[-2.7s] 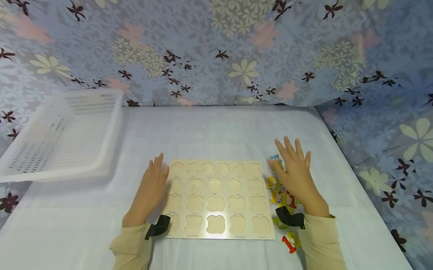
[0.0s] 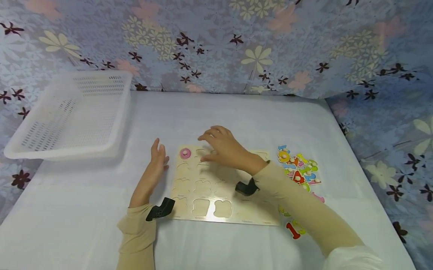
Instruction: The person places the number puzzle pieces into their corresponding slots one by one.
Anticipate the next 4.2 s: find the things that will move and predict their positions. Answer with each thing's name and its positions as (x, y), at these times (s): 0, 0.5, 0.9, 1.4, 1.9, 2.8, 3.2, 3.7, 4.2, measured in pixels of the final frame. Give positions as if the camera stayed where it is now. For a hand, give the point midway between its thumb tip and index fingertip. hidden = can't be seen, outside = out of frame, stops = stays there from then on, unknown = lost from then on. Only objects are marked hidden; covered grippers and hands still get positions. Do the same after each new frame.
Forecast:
green and blue number 12 piece: (311, 178) (311, 178) (311, 178) (311, 178) (314, 170) (207, 186) (185, 187) (202, 187) (202, 186)
right hand: (206, 150) (307, 164) (322, 165) (320, 163) (313, 169) (212, 185) (193, 185) (206, 185) (206, 186)

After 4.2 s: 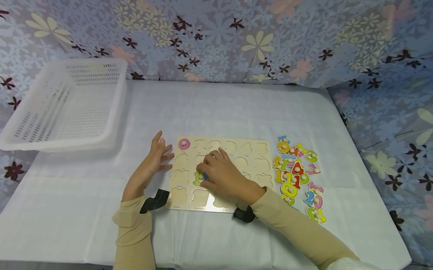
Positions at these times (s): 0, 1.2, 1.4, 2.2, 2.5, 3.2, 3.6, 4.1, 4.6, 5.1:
green number 3 piece: (311, 157) (313, 157) (313, 155) (233, 147) stops
pink number 7 piece: (313, 170) (313, 170) (313, 170) (313, 170) (313, 170) (313, 170) (313, 170) (317, 169) (322, 168) (298, 152)
right hand: (205, 178) (316, 155) (317, 156) (238, 147) (235, 147) (262, 150) (325, 165) (326, 170) (326, 169) (301, 154)

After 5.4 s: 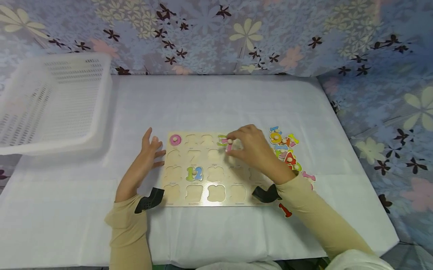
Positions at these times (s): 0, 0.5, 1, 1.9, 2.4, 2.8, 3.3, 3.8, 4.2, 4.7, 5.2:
pink number 7 piece: (227, 143) (194, 154) stops
blue and pink number 20 piece: (304, 186) (304, 186) (304, 186) (304, 186) (304, 185) (305, 185) (289, 179) (261, 190) stops
right hand: (233, 146) (200, 157) (203, 156) (314, 169) (306, 185) (308, 186) (293, 180) (263, 193) (263, 194) (275, 190) (295, 208)

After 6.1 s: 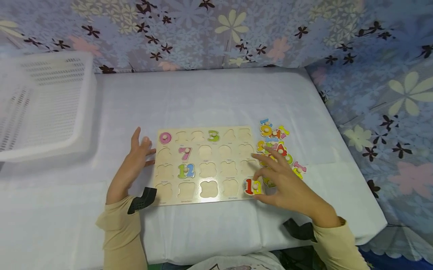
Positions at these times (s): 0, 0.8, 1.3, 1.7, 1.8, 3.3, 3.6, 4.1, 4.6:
red and yellow number 18 piece: (254, 187) (209, 189) stops
red number 4 piece: (281, 149) (281, 149) (281, 149) (281, 149) (281, 149) (248, 140) (231, 133) stops
right hand: (260, 191) (216, 189) (223, 182) (279, 164) (289, 160) (254, 141) (237, 135) (237, 136) (248, 134)

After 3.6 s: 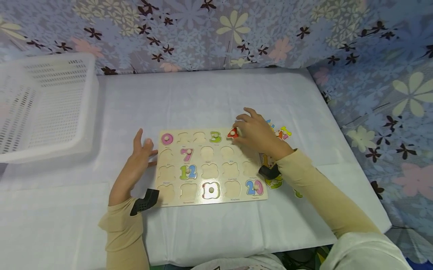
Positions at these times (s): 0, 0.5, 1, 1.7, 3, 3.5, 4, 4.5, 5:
green number 9 piece: (291, 160) (291, 160) (291, 160) (291, 160) (226, 154) stops
right hand: (239, 136) (239, 137) (250, 135) (298, 160) (233, 155) (231, 152) (263, 144) (309, 165) (289, 172)

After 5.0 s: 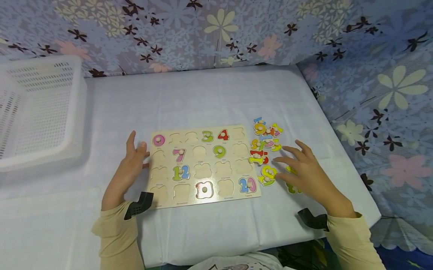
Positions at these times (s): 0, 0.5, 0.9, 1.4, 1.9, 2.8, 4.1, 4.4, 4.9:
yellow number 8 piece: (269, 172) (270, 171) (256, 154) (190, 153) (195, 153) (200, 152) stops
yellow and green two-digit number piece: (267, 180) (267, 180) (267, 180) (267, 180) (267, 180) (267, 180) (270, 173) (255, 167) (228, 170)
right hand: (281, 169) (275, 171) (261, 158) (197, 152) (203, 155) (276, 150) (275, 175) (260, 170) (233, 171)

